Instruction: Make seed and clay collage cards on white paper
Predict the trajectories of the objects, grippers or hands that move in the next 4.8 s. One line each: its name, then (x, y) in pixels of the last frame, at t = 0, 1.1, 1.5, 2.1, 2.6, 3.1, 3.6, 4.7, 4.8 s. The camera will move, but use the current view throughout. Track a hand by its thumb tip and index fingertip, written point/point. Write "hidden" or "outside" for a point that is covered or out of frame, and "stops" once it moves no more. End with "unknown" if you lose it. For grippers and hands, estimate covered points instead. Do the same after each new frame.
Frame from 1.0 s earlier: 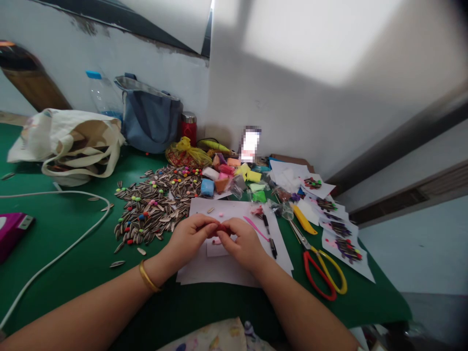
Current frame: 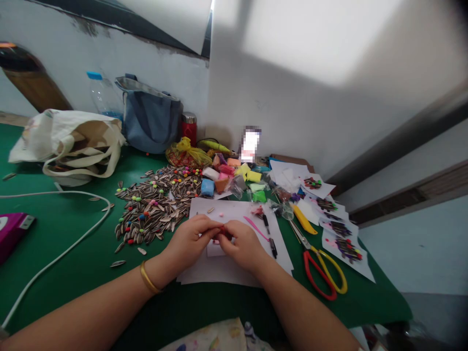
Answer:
left hand: (217, 230)/(223, 229) (219, 229)/(224, 224) (216, 225)/(222, 219) (217, 229)/(224, 225) (217, 228)/(224, 220) (219, 231)/(223, 226) (217, 225)/(218, 221) (219, 228)/(225, 223) (218, 226)/(221, 223)
right hand: (219, 235)/(220, 240) (222, 233)/(222, 236) (220, 232)/(217, 236) (222, 233)/(220, 235) (220, 233)/(220, 238) (218, 234)/(218, 238) (219, 227)/(214, 229) (220, 232)/(217, 234) (219, 232)/(215, 229)

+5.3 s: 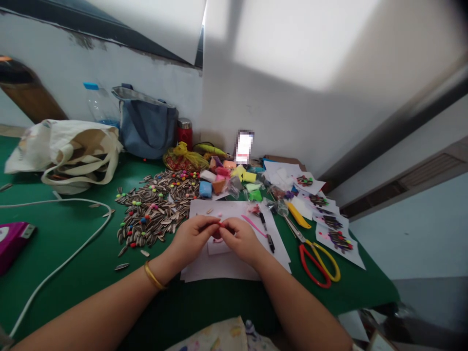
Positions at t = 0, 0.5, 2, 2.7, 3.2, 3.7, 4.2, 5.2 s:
left hand: (217, 226)/(221, 220) (217, 225)/(219, 220) (219, 228)/(218, 230) (219, 229)/(223, 224) (217, 229)/(219, 230) (215, 223)/(218, 223) (218, 227)/(221, 225) (218, 230)/(227, 223)

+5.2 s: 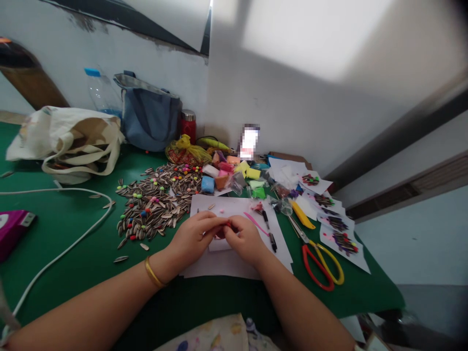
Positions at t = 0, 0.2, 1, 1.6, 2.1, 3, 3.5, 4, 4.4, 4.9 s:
left hand: (219, 226)/(228, 220) (220, 226)/(225, 222) (220, 226)/(227, 221) (219, 225)/(228, 217) (219, 225)/(223, 224) (221, 225)/(225, 223) (220, 225)/(222, 224) (218, 220)/(218, 217) (220, 224)/(221, 225) (218, 221)/(222, 216)

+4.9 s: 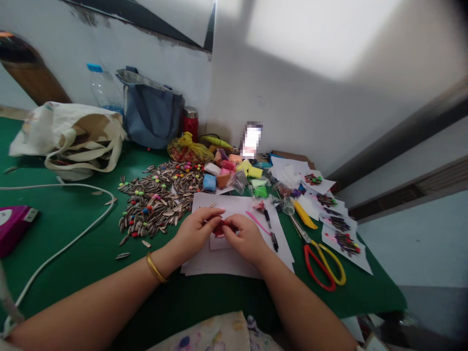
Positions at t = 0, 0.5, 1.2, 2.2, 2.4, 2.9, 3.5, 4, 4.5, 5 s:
left hand: (219, 219)/(224, 215) (222, 223)/(222, 225) (220, 220)/(225, 219) (223, 223)/(223, 221) (223, 221)/(223, 224) (222, 223)/(225, 219) (220, 220)/(223, 219) (222, 221)/(222, 223) (222, 219)/(221, 215) (224, 221)/(222, 226)

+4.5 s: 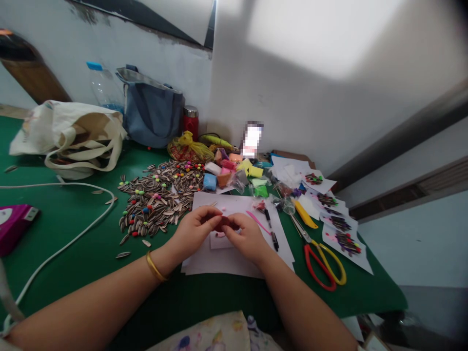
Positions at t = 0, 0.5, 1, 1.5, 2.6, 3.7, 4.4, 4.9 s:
left hand: (222, 219)/(222, 215) (224, 221)/(223, 225) (224, 222)/(225, 219) (224, 222)/(222, 224) stops

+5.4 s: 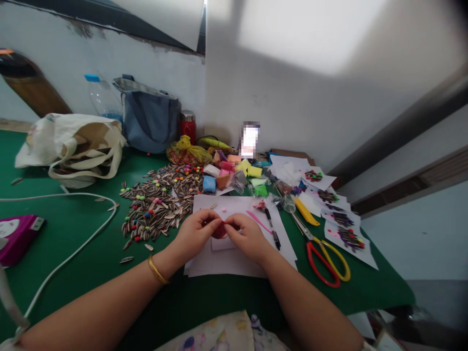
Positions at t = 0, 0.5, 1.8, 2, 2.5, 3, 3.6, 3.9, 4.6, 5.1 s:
reddish-brown clay piece: (220, 230) (223, 227) (221, 228) (218, 230) (220, 230) (222, 225) (221, 222) (215, 219) (225, 227) (223, 224)
right hand: (225, 227)/(221, 230) (225, 228)/(222, 229) (226, 227)/(224, 229) (224, 229)/(221, 228) (226, 227)/(223, 229) (225, 224)/(224, 226) (225, 226)/(223, 223) (243, 210)/(238, 208) (231, 220)/(226, 219) (317, 246)/(316, 237)

